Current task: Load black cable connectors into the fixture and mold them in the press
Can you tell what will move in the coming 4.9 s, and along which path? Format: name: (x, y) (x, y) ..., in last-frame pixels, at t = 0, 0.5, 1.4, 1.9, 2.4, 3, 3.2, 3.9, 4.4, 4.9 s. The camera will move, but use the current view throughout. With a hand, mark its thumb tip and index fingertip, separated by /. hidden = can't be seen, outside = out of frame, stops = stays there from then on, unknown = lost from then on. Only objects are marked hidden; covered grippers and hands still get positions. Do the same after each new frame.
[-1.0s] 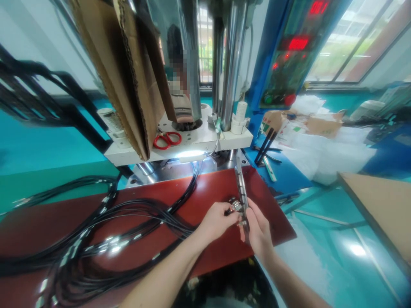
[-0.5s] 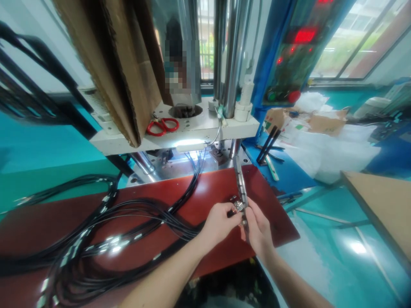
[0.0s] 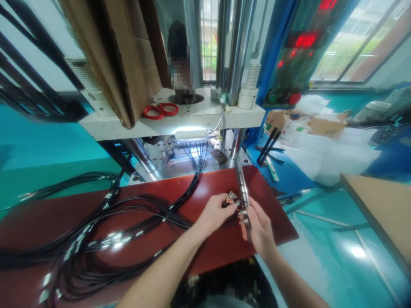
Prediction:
metal fixture bar: (244, 198) (235, 196) (237, 193) (233, 194) (236, 198) (233, 197) (235, 198) (230, 200) stops
bundle of black cables: (148, 210) (147, 209) (146, 208) (143, 207) (144, 207) (142, 208) (142, 208) (139, 206) stops
left hand: (238, 204)/(233, 208) (236, 209)/(234, 213) (233, 199)/(231, 204) (231, 197)/(226, 203) (226, 192)/(223, 200) (220, 188)/(218, 194) (220, 188)/(218, 195) (217, 189)/(216, 197) (216, 186)/(212, 195) (214, 188)/(211, 197)
right hand: (249, 205)/(244, 195) (241, 207)/(237, 197) (244, 208)/(240, 198) (240, 209)/(236, 198) (242, 210)/(238, 199) (239, 210)/(236, 199) (240, 210)/(237, 200) (236, 214)/(233, 202) stops

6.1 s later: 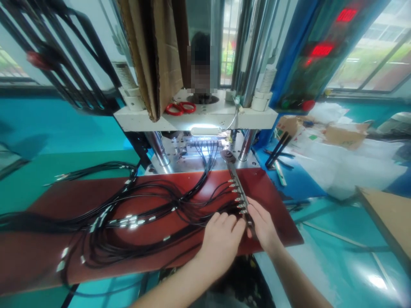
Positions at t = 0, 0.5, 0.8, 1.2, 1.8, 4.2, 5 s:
metal fixture bar: (241, 195) (243, 196) (241, 195) (241, 193) (249, 182) (261, 204) (261, 204)
metal fixture bar: (204, 143) (204, 143) (204, 143) (204, 143) (204, 143) hidden (263, 169)
bundle of black cables: (168, 240) (165, 239) (164, 239) (164, 240) (169, 240) (165, 203) (165, 203)
bundle of black cables: (145, 217) (145, 217) (145, 217) (145, 217) (145, 217) (204, 182) (236, 219)
left hand: (240, 227)/(243, 226) (236, 222)/(239, 223) (239, 221)/(242, 222) (243, 217)/(244, 219) (260, 204)/(258, 202) (216, 156)/(221, 159) (268, 202)/(259, 211)
right hand: (248, 204)/(241, 197) (250, 202)/(243, 196) (249, 203)/(242, 196) (249, 199)/(242, 195) (258, 194)/(255, 192) unknown

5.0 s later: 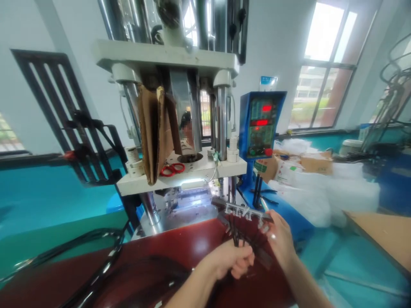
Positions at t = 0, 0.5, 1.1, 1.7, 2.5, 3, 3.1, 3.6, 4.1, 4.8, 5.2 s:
metal fixture bar: (244, 210) (275, 217) (265, 241) (256, 233) (253, 233) (270, 245) (270, 245) (267, 242) (260, 238) (264, 235) (264, 235)
bundle of black cables: (228, 274) (220, 280) (217, 263) (216, 264) (212, 268) (213, 269) (214, 269) (213, 266) (212, 266) (165, 268) (133, 254)
left hand: (253, 245)/(249, 258) (246, 242)/(244, 259) (241, 222)/(241, 230) (243, 224)/(246, 225) (242, 224)/(246, 223) (243, 225)/(246, 222) (243, 226)/(246, 222) (243, 224)/(244, 222) (242, 224)/(244, 221) (209, 202)/(210, 211) (85, 199)/(106, 206)
right hand: (268, 210)/(266, 212) (304, 225)/(301, 226) (286, 252)/(285, 250) (259, 216)/(259, 224) (256, 235)/(257, 235) (296, 264)/(291, 260) (290, 261)/(287, 257) (292, 261)/(284, 256) (271, 250)/(252, 240) (252, 264)/(243, 251) (188, 258)/(185, 259)

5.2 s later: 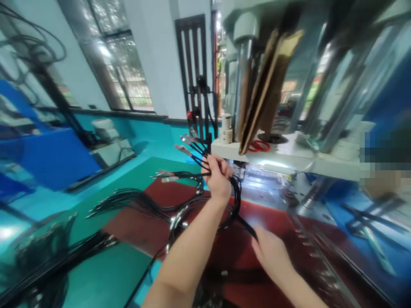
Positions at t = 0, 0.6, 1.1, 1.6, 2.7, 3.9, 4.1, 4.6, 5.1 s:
metal fixture bar: (312, 252) (312, 252) (312, 252) (319, 257) hidden (269, 192) (266, 193) stops
bundle of black cables: (225, 275) (225, 275) (225, 275) (219, 232) (219, 217) (245, 232) (244, 234) stops
bundle of black cables: (234, 210) (196, 184) (197, 193) stops
left hand: (209, 151)/(217, 162) (153, 132)/(159, 136) (205, 184)/(207, 177) (237, 235)/(240, 222) (250, 208)/(247, 210) (288, 207)/(286, 209) (282, 203)/(278, 205) (283, 202)/(282, 211) (286, 205)/(280, 207)

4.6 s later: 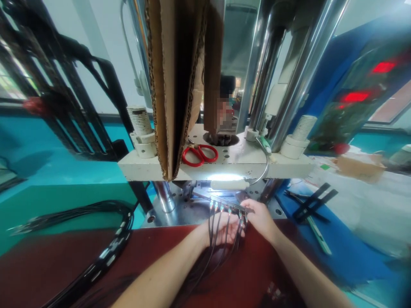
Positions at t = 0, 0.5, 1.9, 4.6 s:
bundle of black cables: (205, 265) (203, 269) (202, 271) (192, 242)
left hand: (241, 218)/(242, 228) (246, 224)/(240, 225) (234, 219)/(236, 219) (214, 221)/(210, 213)

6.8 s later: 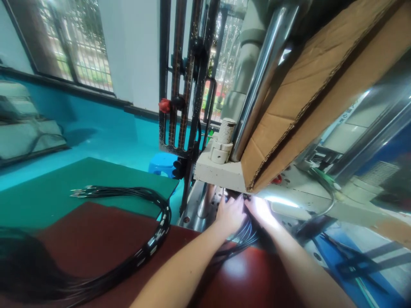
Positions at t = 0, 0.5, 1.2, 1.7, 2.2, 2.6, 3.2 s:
bundle of black cables: (228, 252) (227, 253) (227, 252) (227, 251) (228, 248) (235, 245) (231, 245)
left hand: (247, 213)/(245, 199) (245, 216)/(244, 199) (245, 219)/(243, 200) (240, 220)/(241, 200) (236, 207)/(242, 196) (267, 221)/(265, 209) (264, 218)/(261, 207)
right hand: (248, 199)/(248, 201) (248, 200)/(247, 202) (248, 198)/(246, 199) (244, 196)/(244, 197) (280, 214)/(268, 207) (269, 221)/(260, 214) (265, 217)/(258, 211)

